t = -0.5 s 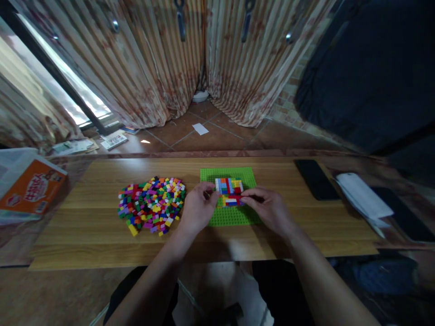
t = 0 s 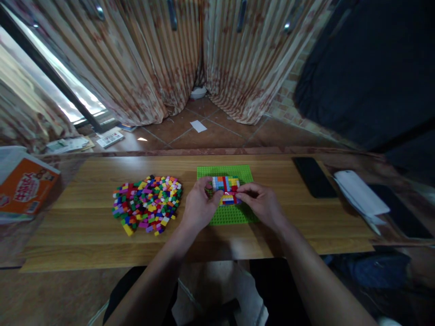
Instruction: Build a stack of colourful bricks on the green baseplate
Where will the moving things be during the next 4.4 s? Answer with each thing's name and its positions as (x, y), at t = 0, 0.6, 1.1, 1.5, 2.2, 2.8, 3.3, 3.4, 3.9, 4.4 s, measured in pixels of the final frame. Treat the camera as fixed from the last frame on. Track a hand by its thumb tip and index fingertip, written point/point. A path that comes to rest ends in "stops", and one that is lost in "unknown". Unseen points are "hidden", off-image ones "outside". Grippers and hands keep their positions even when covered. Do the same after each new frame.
right hand: (235, 194)/(236, 194) (238, 192)/(240, 192) (244, 184)/(244, 192) (239, 189)/(239, 193) (239, 189)/(240, 193) (237, 194)/(236, 195) stops

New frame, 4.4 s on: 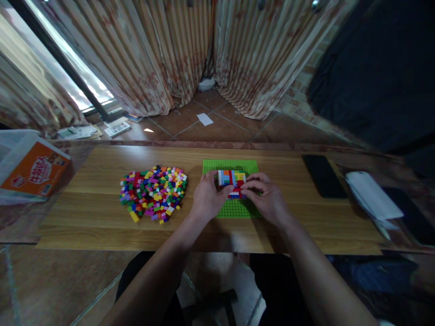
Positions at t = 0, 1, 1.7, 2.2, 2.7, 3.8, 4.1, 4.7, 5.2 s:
long yellow brick: (134, 216) (134, 216) (134, 216) (134, 216) (134, 216) (179, 195) (186, 198) (202, 192) (207, 192)
small blue brick: hidden hidden hidden hidden hidden (170, 179) (179, 183) (242, 178) (237, 182)
small lime green brick: hidden hidden hidden hidden hidden (160, 184) (173, 185) (195, 181) (197, 181)
left hand: (230, 186)/(220, 175) (157, 157)/(159, 153) (95, 164)/(100, 165) (83, 170)/(87, 167) (71, 173)/(75, 170) (171, 188)/(170, 175) (182, 191)/(180, 176) (202, 186)/(203, 180) (204, 187)/(206, 182)
right hand: (242, 189)/(240, 190) (221, 185)/(219, 188) (171, 215)/(166, 214) (166, 208)/(166, 208) (132, 224)/(139, 222) (168, 184)/(168, 185) (178, 183)/(177, 189) (243, 177)/(242, 181) (237, 182)/(241, 190)

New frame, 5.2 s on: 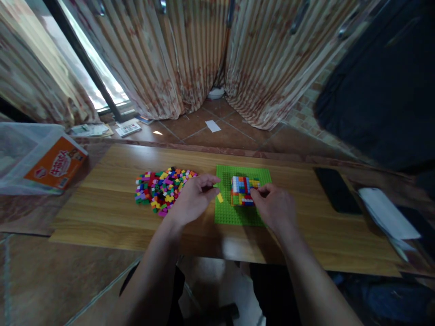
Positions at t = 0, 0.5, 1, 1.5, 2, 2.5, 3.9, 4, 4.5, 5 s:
long yellow brick: (220, 197) (217, 199) (216, 199) (214, 199) (212, 198) (217, 199) (266, 189) (262, 190) (246, 193) (246, 194)
small lime green brick: (215, 186) (211, 187) (210, 188) (210, 187) (207, 186) (212, 187) (232, 189) (231, 190) hidden hidden
left hand: (222, 192)/(224, 187) (216, 192)/(219, 187) (214, 193)/(218, 188) (213, 192)/(217, 187) (211, 192)/(215, 187) (216, 191)/(220, 187) (234, 192)/(236, 190) (234, 193)/(236, 191) (231, 193)/(235, 196) (234, 194)/(237, 195)
right hand: (252, 189)/(255, 197) (253, 190)/(255, 198) (252, 189)/(255, 198) (253, 190)/(255, 199) (261, 182)/(264, 191) (252, 186)/(259, 190) (271, 191)/(266, 190) (267, 191)/(262, 191) (249, 193)/(245, 193) (253, 190)/(251, 189)

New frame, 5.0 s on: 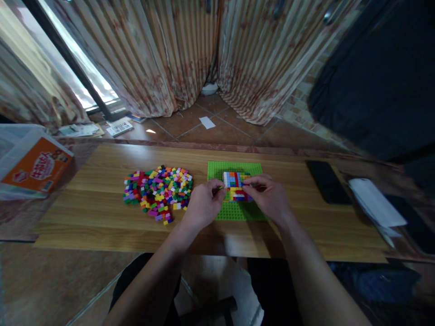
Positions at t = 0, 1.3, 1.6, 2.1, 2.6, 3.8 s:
small lime green brick: hidden hidden (223, 185) (240, 186) (251, 187) (251, 189)
left hand: (224, 191)/(228, 191) (219, 192)/(222, 188) (224, 189)/(228, 188) (241, 189)/(244, 185) (229, 182)/(231, 180) (229, 185)/(231, 183)
right hand: (244, 186)/(243, 185) (239, 182)/(246, 174) (250, 179)/(244, 177) (244, 188)/(240, 188) (254, 188)/(252, 188) (251, 189)/(253, 188)

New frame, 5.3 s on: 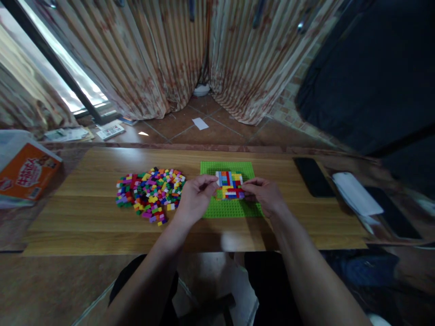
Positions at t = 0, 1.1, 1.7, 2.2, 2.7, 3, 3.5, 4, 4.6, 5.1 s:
small yellow brick: hidden hidden hidden (180, 211) (202, 200) (216, 193) (238, 182) (236, 179) (235, 179) (239, 183)
left hand: (218, 185)/(220, 182) (227, 192)/(232, 191) (198, 176)/(202, 173) (157, 167)/(158, 164) (158, 167)/(160, 166) (173, 170)/(174, 168) (207, 181)/(212, 181) (210, 184)/(216, 184) stops
right hand: (240, 186)/(245, 186) (241, 186)/(244, 186) (242, 180)/(245, 183) (182, 214)/(180, 216) (180, 207)/(177, 213) (231, 181)/(228, 181) (242, 185)/(235, 187) (240, 186)/(230, 176) (239, 187)/(229, 176) (243, 177)/(246, 168)

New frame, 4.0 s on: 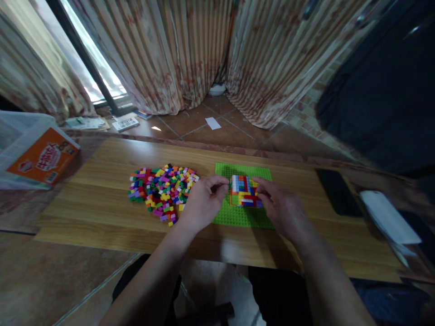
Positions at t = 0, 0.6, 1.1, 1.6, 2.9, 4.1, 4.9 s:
left hand: (228, 188)/(234, 188) (227, 190)/(233, 190) (225, 190)/(231, 191) (224, 189)/(229, 189) (139, 162)/(140, 159) (154, 193)/(146, 199) (192, 189)/(190, 186)
right hand: (260, 193)/(249, 181) (258, 194)/(247, 181) (263, 184)/(266, 175) (256, 188)/(258, 177) (167, 226)/(172, 217) (174, 213)/(172, 214) (192, 194)/(191, 189)

